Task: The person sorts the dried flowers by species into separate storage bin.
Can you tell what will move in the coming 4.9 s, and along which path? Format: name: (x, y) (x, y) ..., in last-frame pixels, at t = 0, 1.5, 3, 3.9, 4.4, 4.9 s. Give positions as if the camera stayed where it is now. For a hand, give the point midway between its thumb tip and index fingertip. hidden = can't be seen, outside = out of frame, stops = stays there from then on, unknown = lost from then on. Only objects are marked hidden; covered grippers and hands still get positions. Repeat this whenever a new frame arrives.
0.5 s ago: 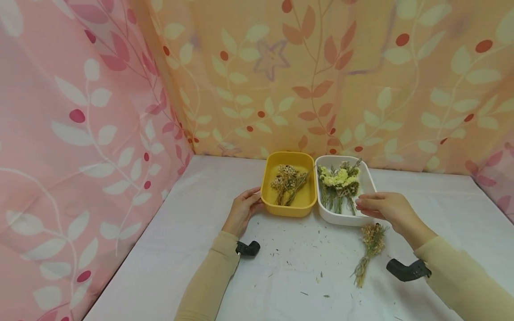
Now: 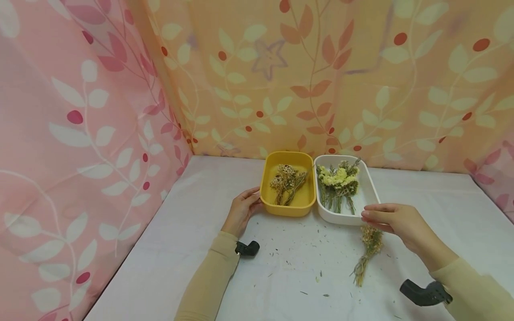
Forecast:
right hand: (362, 213) (378, 247) (373, 257) (364, 249) (366, 251) (372, 252)

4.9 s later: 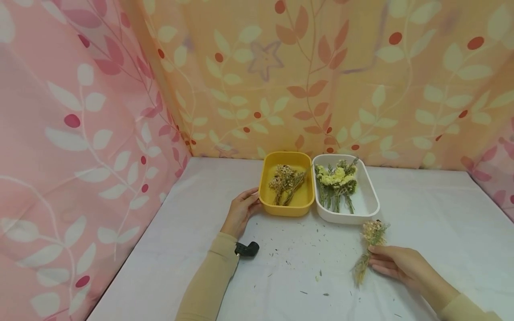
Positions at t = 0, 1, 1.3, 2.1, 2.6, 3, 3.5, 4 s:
bunch of pale peach dried flowers: (369, 247) (369, 241) (365, 238) (350, 231) (338, 219) (328, 206) (321, 195) (316, 183)
right hand: (371, 251) (372, 247) (367, 243) (351, 237) (338, 224) (329, 210) (321, 200) (316, 186)

